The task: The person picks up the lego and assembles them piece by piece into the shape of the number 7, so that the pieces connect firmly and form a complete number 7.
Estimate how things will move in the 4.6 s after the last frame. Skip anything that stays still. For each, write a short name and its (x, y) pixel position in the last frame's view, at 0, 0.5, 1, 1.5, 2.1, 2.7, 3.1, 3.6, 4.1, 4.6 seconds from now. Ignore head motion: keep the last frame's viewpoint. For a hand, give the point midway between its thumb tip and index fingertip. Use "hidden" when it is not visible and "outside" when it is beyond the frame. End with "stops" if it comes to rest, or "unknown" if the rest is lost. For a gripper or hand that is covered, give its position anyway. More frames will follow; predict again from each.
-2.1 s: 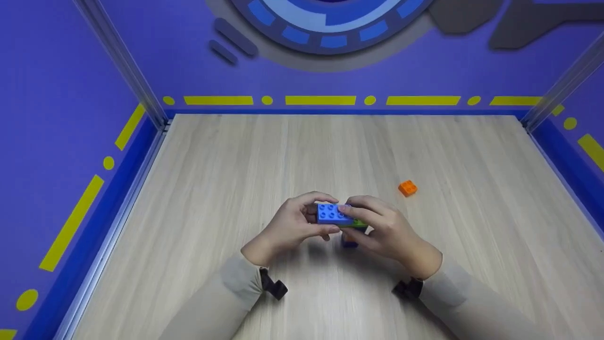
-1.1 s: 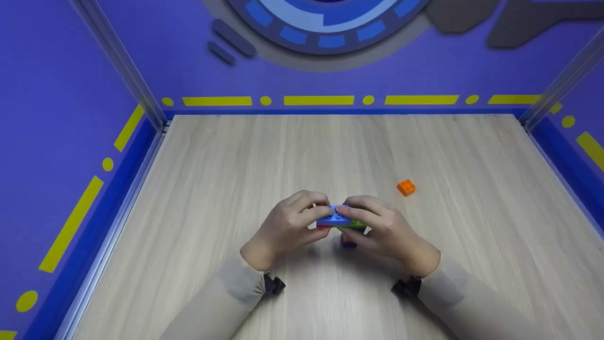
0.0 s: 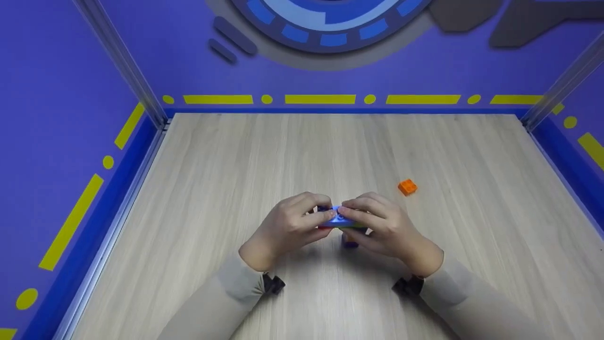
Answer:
small orange lego brick: (407, 187) (407, 187) (407, 187) (407, 187) (407, 187) (407, 186) (403, 178) (390, 178) (380, 189) (369, 204)
right hand: (342, 223) (342, 222) (342, 223) (368, 197) (415, 175) (413, 190) (409, 183) (398, 184) (387, 196) (378, 211)

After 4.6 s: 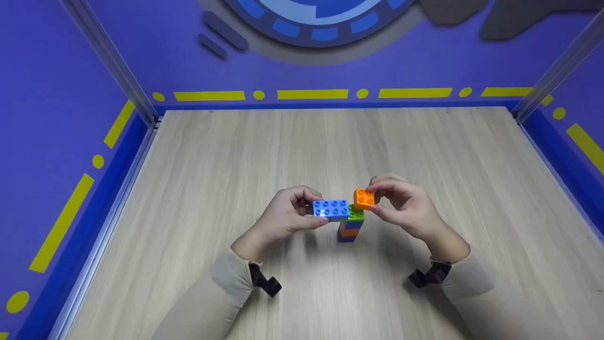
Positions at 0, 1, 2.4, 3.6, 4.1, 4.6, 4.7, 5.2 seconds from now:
multicolored lego assembly: (342, 217) (343, 217) (343, 218) (343, 212) (343, 205) (346, 188) (345, 184) (342, 167)
small orange lego brick: (363, 198) (358, 208) (358, 209) (357, 204) (357, 195) (357, 177) (355, 174) (351, 157)
left hand: (326, 218) (327, 218) (329, 219) (327, 212) (322, 204) (321, 189) (322, 186) (319, 168)
right hand: (372, 205) (360, 211) (359, 213) (362, 208) (362, 201) (366, 189) (365, 186) (361, 168)

